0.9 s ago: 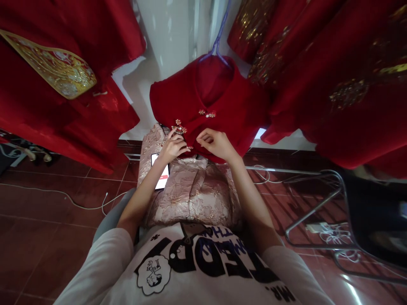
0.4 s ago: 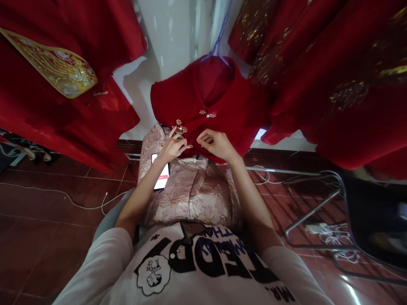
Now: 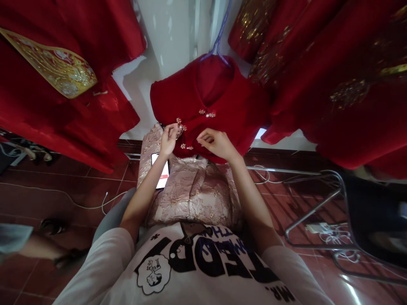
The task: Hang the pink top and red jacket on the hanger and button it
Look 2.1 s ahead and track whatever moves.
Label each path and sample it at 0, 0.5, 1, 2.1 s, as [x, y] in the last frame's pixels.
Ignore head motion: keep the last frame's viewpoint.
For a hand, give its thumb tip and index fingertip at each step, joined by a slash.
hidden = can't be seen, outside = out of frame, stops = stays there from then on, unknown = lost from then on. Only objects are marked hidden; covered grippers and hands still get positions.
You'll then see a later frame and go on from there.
left hand: [178, 126]/[178, 126] [179, 124]/[179, 126] [183, 127]/[181, 129] [188, 149]/[184, 155]

